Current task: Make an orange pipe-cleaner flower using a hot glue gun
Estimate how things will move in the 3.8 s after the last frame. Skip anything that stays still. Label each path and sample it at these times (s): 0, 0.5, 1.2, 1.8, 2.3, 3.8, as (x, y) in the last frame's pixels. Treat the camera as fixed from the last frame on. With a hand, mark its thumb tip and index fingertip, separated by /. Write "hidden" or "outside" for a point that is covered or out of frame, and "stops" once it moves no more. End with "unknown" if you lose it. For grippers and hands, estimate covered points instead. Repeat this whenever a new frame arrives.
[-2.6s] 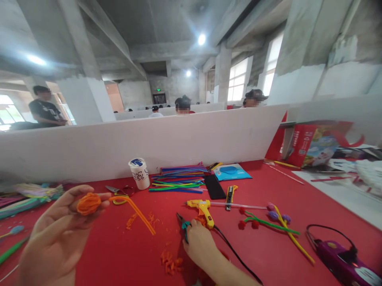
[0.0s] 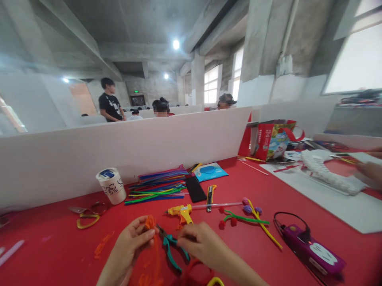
orange pipe-cleaner flower: (150, 223) (133, 209) (148, 214) (148, 226) (159, 214) (142, 210)
left hand: (159, 232)/(154, 222) (145, 217)/(137, 208) (155, 221)/(155, 223) (154, 232)/(156, 217) (111, 209)/(107, 229) (144, 239)/(145, 240)
right hand: (180, 244)/(178, 252) (162, 220)/(167, 227) (153, 231)/(156, 237) (162, 227)/(159, 231) (171, 212)/(172, 215) (173, 261)/(173, 256)

